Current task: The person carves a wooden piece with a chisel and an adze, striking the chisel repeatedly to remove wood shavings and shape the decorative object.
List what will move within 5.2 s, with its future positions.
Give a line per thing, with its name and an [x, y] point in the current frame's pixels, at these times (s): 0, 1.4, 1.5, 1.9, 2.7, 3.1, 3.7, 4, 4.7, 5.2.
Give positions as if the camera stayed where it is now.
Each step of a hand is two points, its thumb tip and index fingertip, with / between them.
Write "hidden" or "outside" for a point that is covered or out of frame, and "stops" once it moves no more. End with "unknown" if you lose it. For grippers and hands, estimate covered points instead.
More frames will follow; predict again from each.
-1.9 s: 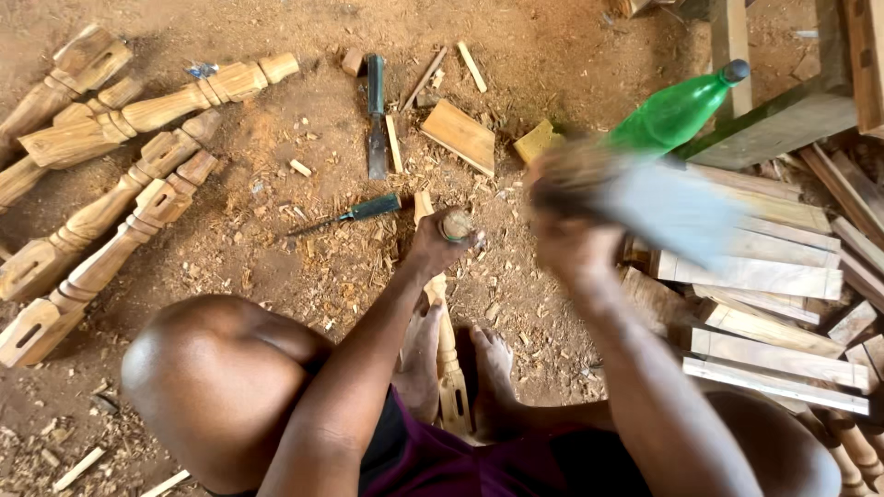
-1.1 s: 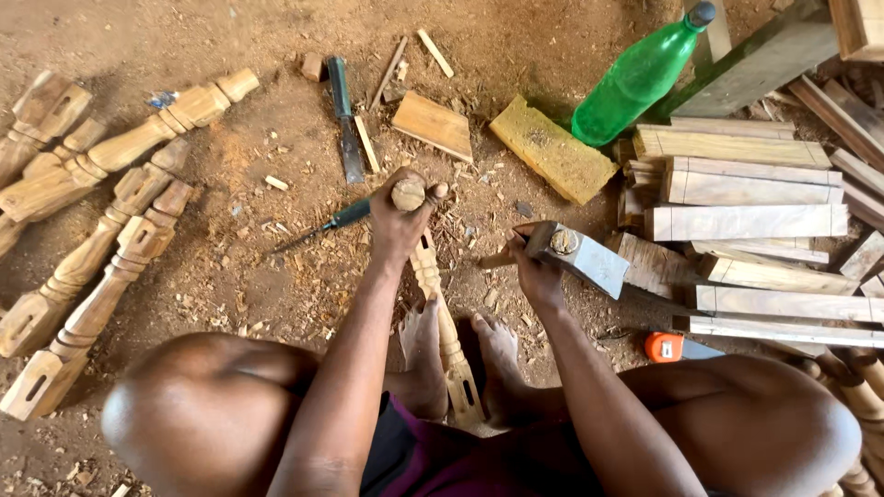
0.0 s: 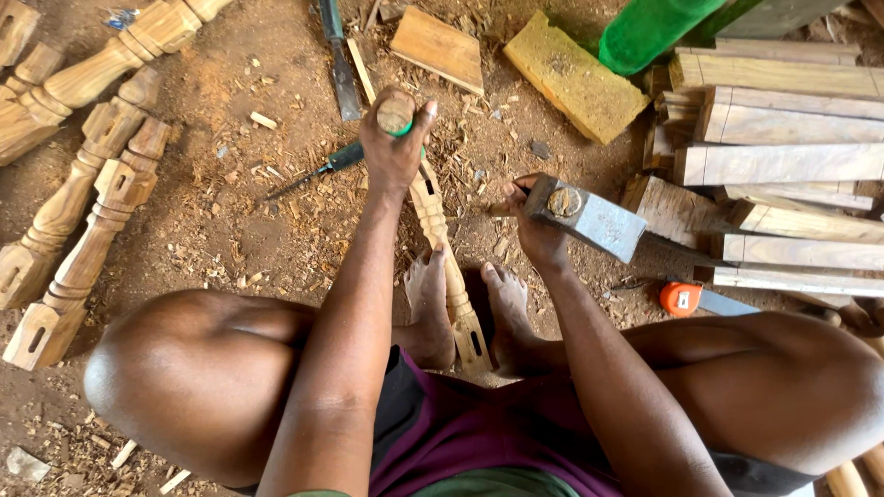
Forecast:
adze with metal head and wooden handle: [577, 217] [774, 94] [490, 138] [802, 39] outside [545, 166] [594, 197] [628, 197] [625, 195] [618, 198]
wide chisel with bright green handle: [398, 124] [434, 157] [427, 161] [433, 162] [432, 162] [467, 211] [500, 185] [401, 233] [446, 263] [446, 263]
narrow chisel with dark green handle: [329, 164] [329, 164] [329, 164] [329, 164] [329, 164] [329, 164] [329, 164] [329, 164] [377, 182] [449, 204]
left hand: [428, 107]/[417, 111] [460, 137]/[451, 133] [456, 145]/[447, 124] [457, 153]/[445, 129] [462, 156]/[450, 120] [491, 208]/[484, 192] [490, 195]/[475, 168] [430, 212]/[398, 193] [405, 188]/[387, 162] [471, 209]/[465, 182]
right hand: [508, 192]/[512, 188] [604, 64]/[594, 67] [538, 121]/[541, 127] [533, 73]/[538, 51] [630, 46]/[630, 30] [497, 178]/[495, 163] [533, 191]/[530, 184] [568, 175]/[568, 169] [565, 176]/[561, 176] [562, 175]/[558, 175]

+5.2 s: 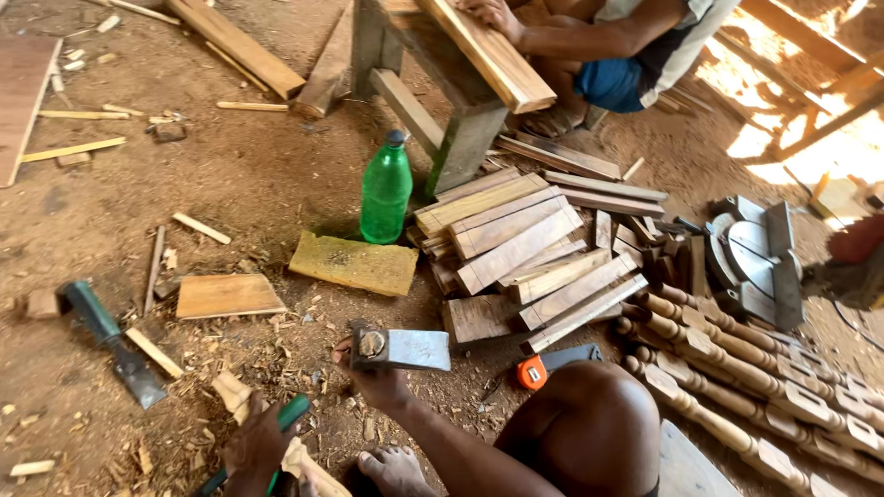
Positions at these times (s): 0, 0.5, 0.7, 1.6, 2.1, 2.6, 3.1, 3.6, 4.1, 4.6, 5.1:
adze with metal head and wooden handle: [394, 348] [401, 353] [418, 361] [363, 369] [423, 352] [413, 356] [393, 362] [391, 364] [385, 371] [349, 367] [262, 368]
narrow chisel with dark green handle: [265, 435] [245, 444] [242, 397] [221, 413] [207, 424] [224, 403] [235, 404] [225, 408] [227, 409] [225, 407] [216, 420]
left hand: [295, 422]/[278, 401] [291, 418]/[276, 397] [274, 389]/[247, 397] [354, 310]/[338, 297] [196, 411]/[192, 396] [246, 390]/[215, 381] [280, 380]/[261, 393] [277, 381]/[261, 392] [276, 383]/[260, 393] [272, 384]/[258, 386] [269, 398]/[255, 377]
right hand: [336, 359]/[338, 358] [345, 365]/[344, 360] [358, 376]/[358, 364] [497, 367]/[502, 348] [362, 364]/[371, 339] [351, 374]/[358, 345] [331, 384]/[337, 359] [330, 389]/[335, 365] [321, 396]/[324, 371] [300, 419]/[303, 373] [234, 420]/[250, 376]

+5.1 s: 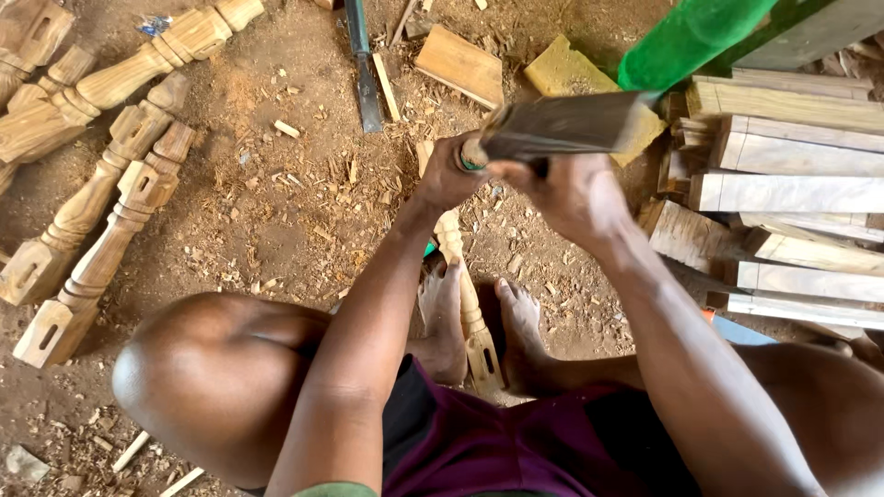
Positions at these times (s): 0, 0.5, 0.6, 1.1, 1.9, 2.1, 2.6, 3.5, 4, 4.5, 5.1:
adze with metal head and wooden handle: [559, 127] [533, 148] [606, 135] [597, 206] [604, 220] [602, 220] [599, 220] [585, 90] [572, 194] [616, 215] [619, 213]
narrow chisel with dark green handle: [471, 156] [458, 173] [459, 176] [457, 167] [474, 154] [475, 153] [477, 153] [469, 152] [457, 175] [450, 146] [426, 171]
left hand: [503, 168]/[499, 141] [491, 178]/[482, 178] [488, 181]/[478, 170] [493, 168]/[481, 167] [507, 156]/[494, 155] [508, 155]/[493, 158] [508, 156]/[494, 157] [492, 159]/[488, 132] [491, 179]/[480, 177] [465, 152]/[448, 127] [451, 157]/[435, 163]
right hand: [513, 162]/[538, 130] [491, 186]/[515, 144] [516, 175]/[534, 137] [529, 214]/[543, 180] [547, 211]/[551, 185] [544, 213]/[548, 186] [539, 213]/[545, 186] [502, 147]/[537, 123] [497, 200]/[517, 175] [564, 198]/[571, 175] [569, 194]/[572, 177]

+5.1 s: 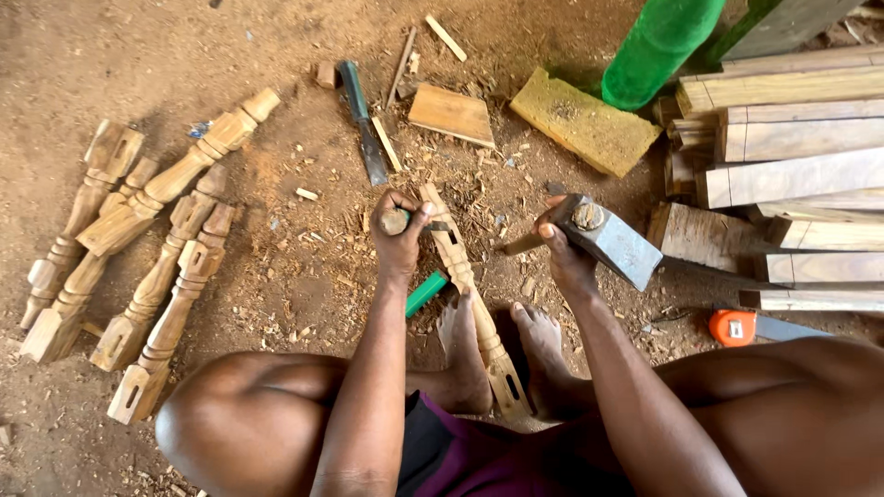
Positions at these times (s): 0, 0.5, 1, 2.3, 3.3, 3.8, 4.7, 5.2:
adze with metal head and wooden handle: [601, 237] [596, 233] [596, 232] [594, 236] [447, 211] [456, 204] [666, 111] [566, 166]
narrow chisel with dark green handle: [409, 222] [414, 227] [416, 228] [417, 225] [415, 207] [426, 210] [441, 210] [445, 213]
left hand: [430, 206]/[416, 213] [438, 211]/[425, 219] [440, 216]/[428, 223] [440, 212]/[430, 219] [448, 202]/[437, 186] [456, 202]/[454, 202] [458, 212]/[452, 199] [461, 219]/[453, 199]
right hand: [545, 226]/[551, 207] [539, 222]/[543, 203] [536, 219]/[542, 202] [532, 223]/[541, 206] [501, 228]/[469, 231] [486, 215]/[495, 217] [466, 146]/[461, 143] [482, 203]/[483, 190]

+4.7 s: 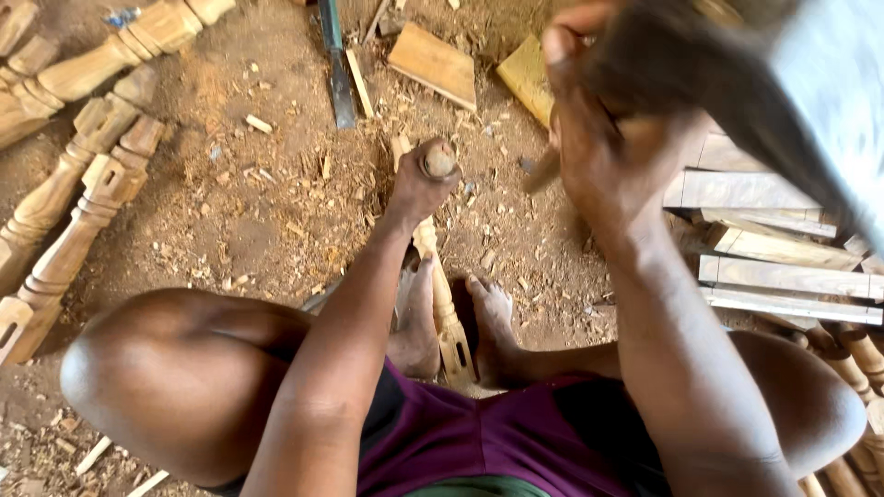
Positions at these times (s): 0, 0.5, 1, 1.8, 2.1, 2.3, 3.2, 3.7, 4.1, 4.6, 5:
adze with metal head and wooden handle: [746, 90] [590, 136] [563, 204] [578, 204] [588, 206] [592, 205] [573, 147] [569, 61] [573, 39] [569, 81] [490, 154]
narrow chisel with dark green handle: [438, 164] [440, 171] [445, 167] [504, 64] [465, 97] [452, 105] [450, 122] [424, 144] [413, 153] [411, 167] [404, 183]
left hand: [456, 169]/[451, 154] [454, 177]/[448, 155] [463, 171]/[447, 168] [473, 139]/[453, 152] [449, 139]/[435, 150] [444, 139]/[431, 152] [456, 153]/[445, 150] [463, 156]/[454, 153] [467, 156]/[455, 131] [467, 171]/[459, 147] [462, 181]/[456, 169]
right hand: [530, 90]/[522, 87] [499, 160]/[501, 147] [498, 189]/[507, 175] [510, 185]/[511, 182] [519, 184]/[519, 183] [522, 185]/[521, 182] [493, 160]/[500, 152] [495, 134]/[491, 123] [496, 105]/[507, 93] [497, 118]/[511, 95] [497, 186]/[496, 179]

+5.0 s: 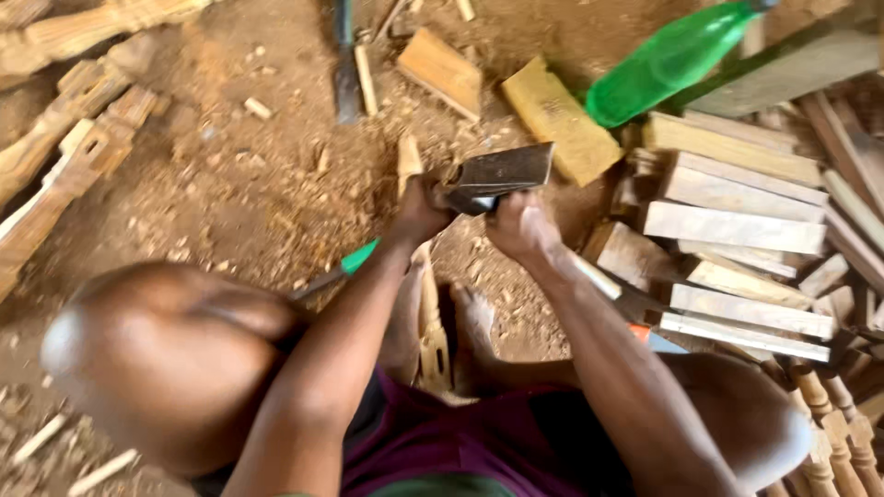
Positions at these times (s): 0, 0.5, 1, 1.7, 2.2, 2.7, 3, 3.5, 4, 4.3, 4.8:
adze with metal head and wooden handle: [497, 175] [551, 238] [499, 208] [564, 247] [571, 241] [604, 248] [609, 244] [602, 240] [598, 240] stops
wide chisel with bright green handle: [351, 264] [351, 264] [351, 264] [351, 264] [392, 256] [445, 163] [449, 158] [438, 156] [423, 157] [404, 163] [437, 158]
narrow chisel with dark green handle: [438, 195] [458, 210] [449, 214] [393, 226] [370, 220] stops
left hand: [465, 199]/[460, 186] [468, 216]/[459, 198] [464, 195]/[464, 180] [400, 204]/[401, 184] [383, 253]/[382, 234] [442, 153]/[437, 151] [454, 155]/[433, 146] [446, 148]/[435, 159] [438, 145]/[427, 158] [397, 133]/[391, 141] [454, 152]/[442, 162]
right hand: [502, 207]/[500, 200] [486, 215]/[497, 211] [491, 215]/[492, 196] [504, 222]/[505, 215] [513, 215]/[509, 212] [548, 214]/[544, 213] [552, 211]/[548, 209] [545, 206]/[541, 205] [539, 207]/[536, 204] stops

